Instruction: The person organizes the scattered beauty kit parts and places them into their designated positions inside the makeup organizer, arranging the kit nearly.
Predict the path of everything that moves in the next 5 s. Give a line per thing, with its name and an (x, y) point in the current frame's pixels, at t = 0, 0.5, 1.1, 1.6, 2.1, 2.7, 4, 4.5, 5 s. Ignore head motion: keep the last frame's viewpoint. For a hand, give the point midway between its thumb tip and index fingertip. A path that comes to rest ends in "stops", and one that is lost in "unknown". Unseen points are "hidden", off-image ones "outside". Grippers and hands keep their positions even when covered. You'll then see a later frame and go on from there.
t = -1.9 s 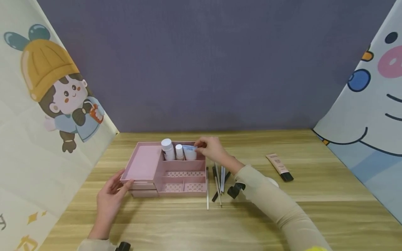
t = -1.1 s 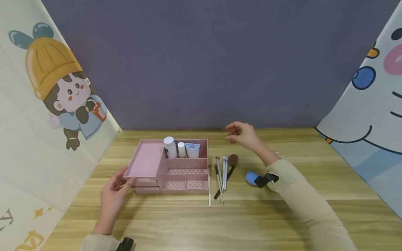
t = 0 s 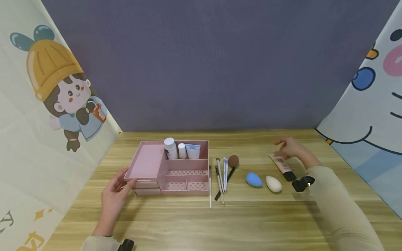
beige BB cream tube with black cap: (283, 167) (283, 166) (282, 166) (280, 162) (278, 156) (268, 146) (235, 142) (221, 143) (210, 142)
right hand: (278, 149) (284, 157) (282, 157) (282, 151) (282, 145) (273, 134) (242, 133) (229, 136) (220, 137)

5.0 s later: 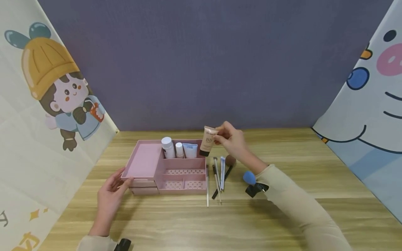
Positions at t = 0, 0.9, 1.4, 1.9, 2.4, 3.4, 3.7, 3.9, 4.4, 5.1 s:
beige BB cream tube with black cap: (207, 141) (199, 147) (200, 151) (200, 153) stops
right hand: (217, 136) (206, 142) (206, 146) (205, 149) (205, 149) (227, 146) (230, 153) (233, 161) (234, 172) (239, 181)

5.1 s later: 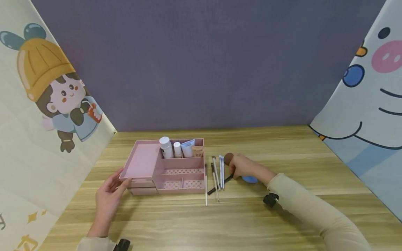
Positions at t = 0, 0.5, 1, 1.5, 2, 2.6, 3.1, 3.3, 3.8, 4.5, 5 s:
black makeup pencil: (221, 184) (223, 184) (224, 179) (221, 174) (216, 169) (203, 164) (194, 160) (191, 162) (187, 161) (182, 167) (181, 167)
right hand: (234, 178) (236, 176) (238, 170) (237, 167) (235, 165) (222, 162) (212, 160) (208, 160) (199, 158) (195, 167) (195, 165)

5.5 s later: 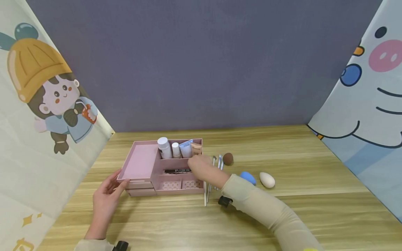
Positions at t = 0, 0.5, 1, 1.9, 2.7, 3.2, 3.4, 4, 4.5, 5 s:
right hand: (196, 169) (196, 170) (193, 170) (223, 154) (232, 157) (231, 159) (231, 158) (231, 154) (229, 154) (223, 158)

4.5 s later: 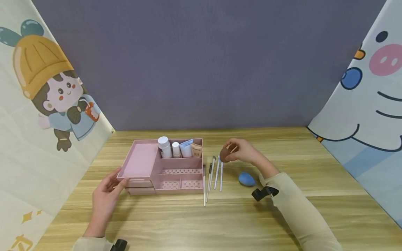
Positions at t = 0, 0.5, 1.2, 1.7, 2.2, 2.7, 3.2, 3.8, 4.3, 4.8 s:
brown makeup sponge: (225, 155) (218, 157) (205, 164) (193, 170) (180, 177) (168, 185) (163, 186) stops
right hand: (227, 154) (220, 158) (206, 165) (194, 171) (182, 178) (170, 187) (164, 186) (162, 184) (162, 185) (166, 183)

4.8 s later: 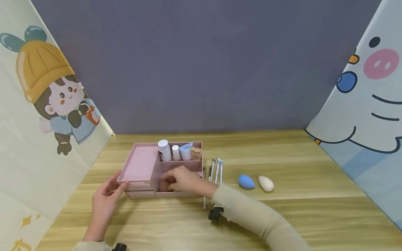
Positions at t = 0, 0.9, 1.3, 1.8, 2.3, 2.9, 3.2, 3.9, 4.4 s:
blue makeup sponge: (246, 182) (246, 182) (246, 182) (246, 182) (246, 182) (247, 188) (243, 186) (235, 181) (233, 178)
right hand: (166, 185) (197, 166) (216, 161) (236, 166) (250, 178) (250, 186) (245, 183) (237, 177) (234, 174)

